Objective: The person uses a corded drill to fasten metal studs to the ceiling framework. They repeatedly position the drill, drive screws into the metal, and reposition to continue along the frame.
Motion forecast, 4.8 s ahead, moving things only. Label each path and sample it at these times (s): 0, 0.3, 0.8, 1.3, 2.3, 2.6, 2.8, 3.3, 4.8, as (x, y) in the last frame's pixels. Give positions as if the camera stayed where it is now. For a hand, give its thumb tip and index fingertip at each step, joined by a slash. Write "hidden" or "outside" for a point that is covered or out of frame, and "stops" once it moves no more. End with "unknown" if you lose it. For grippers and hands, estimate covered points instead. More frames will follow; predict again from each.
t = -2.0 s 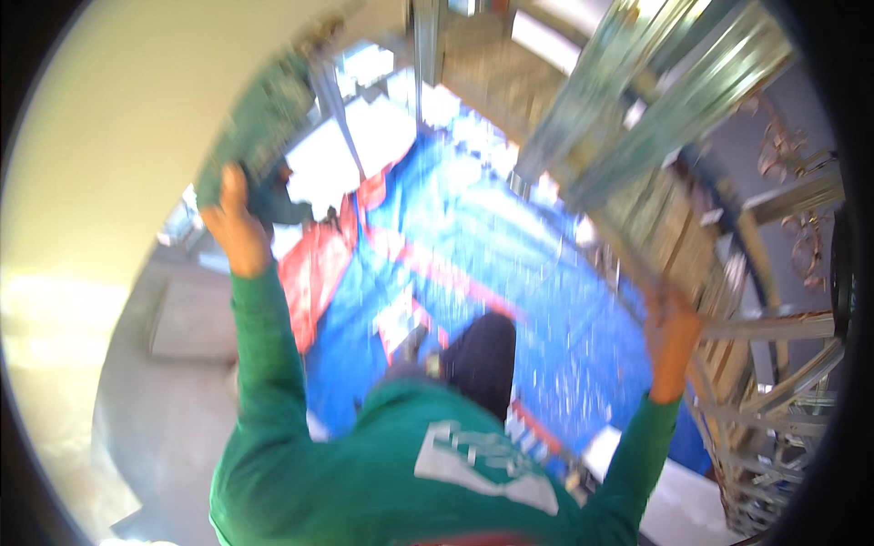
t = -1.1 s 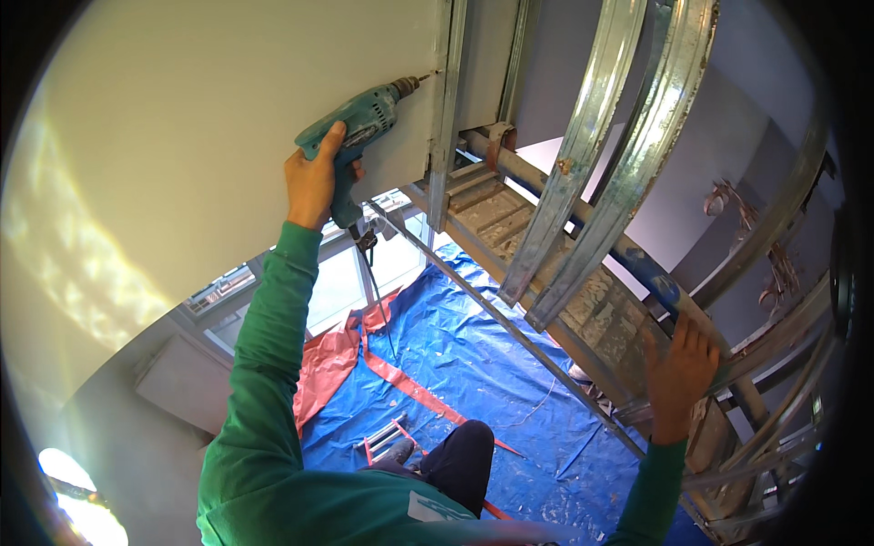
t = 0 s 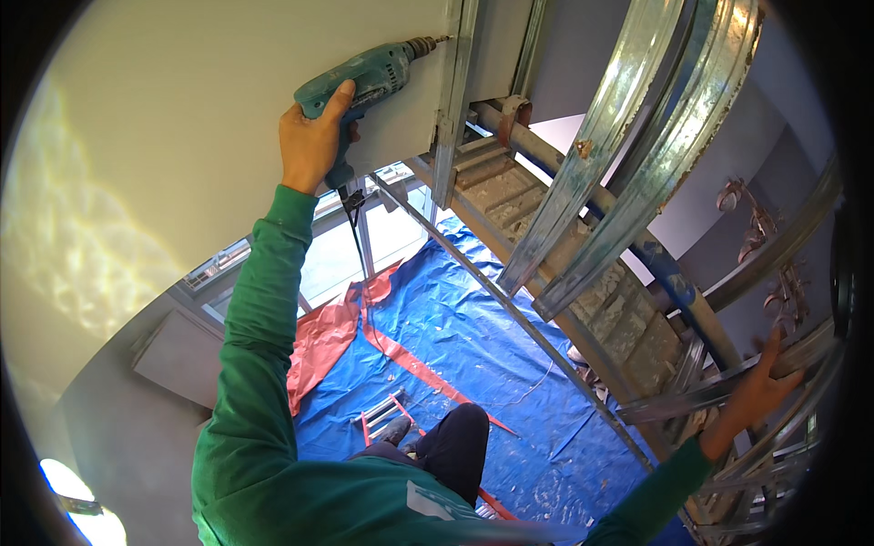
teal corded electric drill: (361, 82) (361, 86) (358, 92) (329, 145) (335, 394) (337, 399) (336, 392) (324, 349) (303, 24)
left hand: (352, 84)/(344, 98) (350, 85)/(346, 101) (343, 94)/(344, 108) (308, 157)/(316, 161) (315, 389)/(312, 381) (323, 397)/(322, 395) (317, 388)/(317, 386) (295, 347)/(304, 342) (264, 27)/(293, 48)
right hand: (780, 333)/(799, 345) (775, 330)/(789, 347) (775, 330)/(789, 346) (780, 333)/(802, 351) (443, 432)/(443, 429) (492, 386)/(499, 402) (469, 416)/(484, 429) (492, 467)/(505, 463) (702, 380)/(738, 377)

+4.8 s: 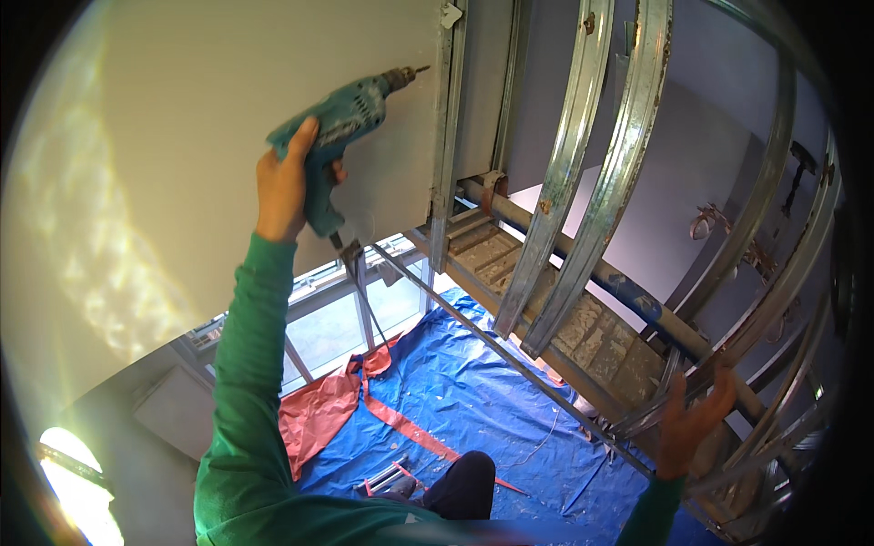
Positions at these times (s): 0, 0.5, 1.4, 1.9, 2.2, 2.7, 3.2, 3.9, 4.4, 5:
teal corded electric drill: (337, 120) (366, 85) (372, 83) (365, 36) (369, 28) (370, 29) (371, 26) (371, 21) (371, 18) (369, 25)
left hand: (311, 120)/(328, 138) (358, 72)/(357, 96) (366, 70)/(364, 92) (357, 27)/(356, 50) (365, 17)/(359, 41) (364, 18)/(359, 41) (366, 18)/(362, 42) (368, 13)/(354, 38) (370, 8)/(349, 30) (363, 16)/(353, 42)

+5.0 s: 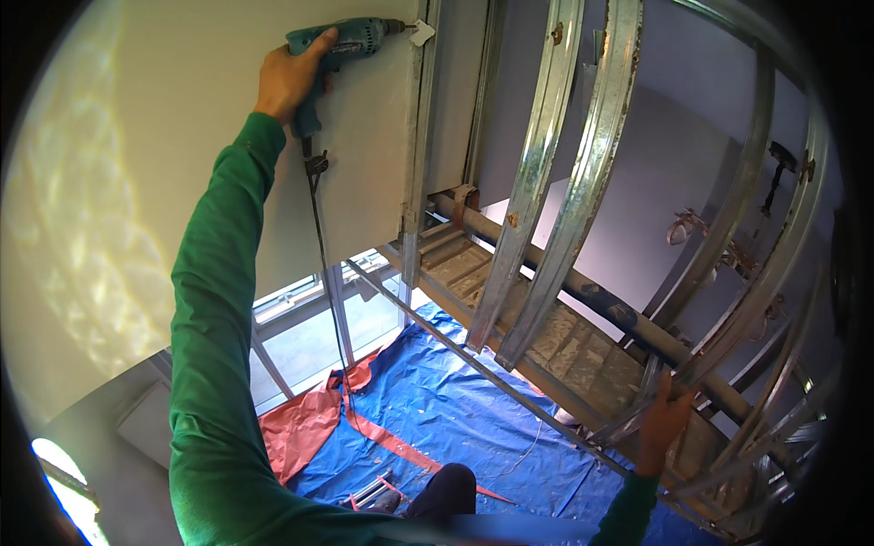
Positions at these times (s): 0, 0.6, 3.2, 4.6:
teal corded electric drill: (340, 41) (367, 244) (679, 485) (671, 482)
left hand: (334, 33)/(324, 58) (329, 264)/(362, 261) (411, 29)/(403, 18) (503, 302)/(486, 272)
right hand: (669, 376)/(682, 375) (525, 436)/(571, 382) (629, 472)/(650, 472) (620, 472)/(637, 468)

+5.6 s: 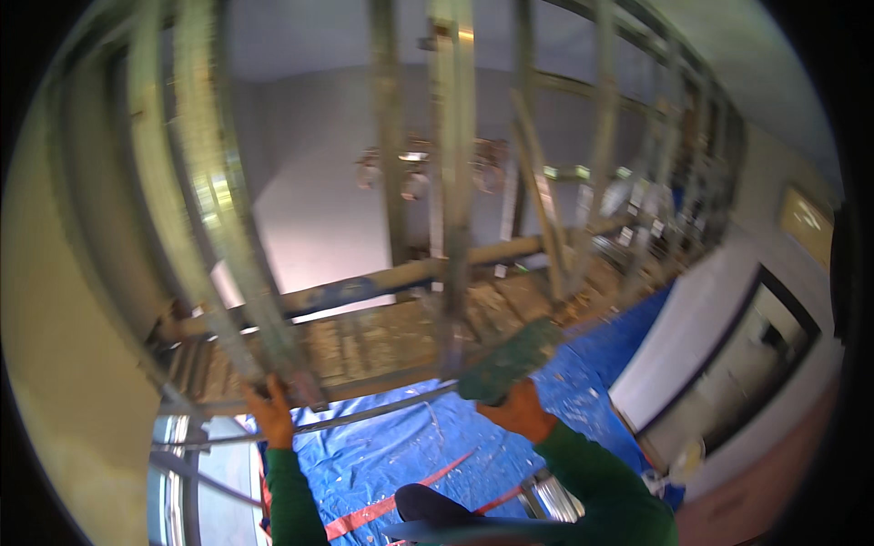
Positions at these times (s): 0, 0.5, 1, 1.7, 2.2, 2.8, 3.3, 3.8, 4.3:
teal corded electric drill: (507, 364) (498, 359) (482, 366) (469, 377) (480, 371) (481, 371) (472, 371) (461, 368) (452, 373)
left hand: (271, 377)/(248, 372) (265, 374)/(241, 378) (265, 375)/(240, 378) (270, 383)/(244, 375) (273, 387)/(244, 377) (273, 389)/(247, 376) (273, 392)/(246, 382) (270, 382)/(226, 367) (263, 380)/(234, 377)
right hand: (475, 403)/(478, 383) (473, 399)/(479, 381) (470, 405)/(479, 388) (461, 415)/(464, 391) (464, 411)/(471, 392) (464, 412)/(472, 390) (462, 414)/(472, 396) stops

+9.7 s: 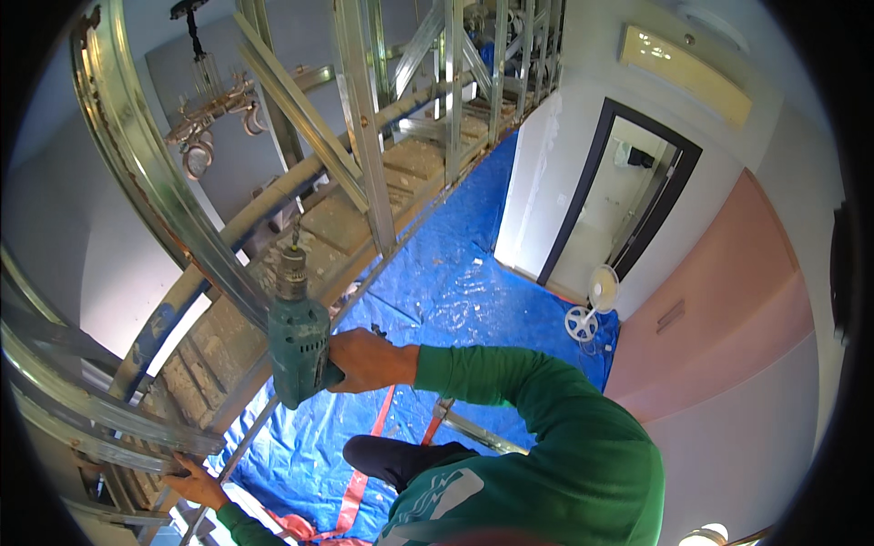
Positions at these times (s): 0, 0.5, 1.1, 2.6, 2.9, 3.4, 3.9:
teal corded electric drill: (298, 344) (301, 342) (312, 336) (332, 329) (321, 335) (322, 330) (328, 327)
left hand: (173, 452)/(159, 463) (175, 452)/(159, 464) (182, 450)/(168, 461) (150, 448)/(138, 460) (153, 447)/(139, 458) (168, 448)/(152, 460) (179, 457)/(149, 475)

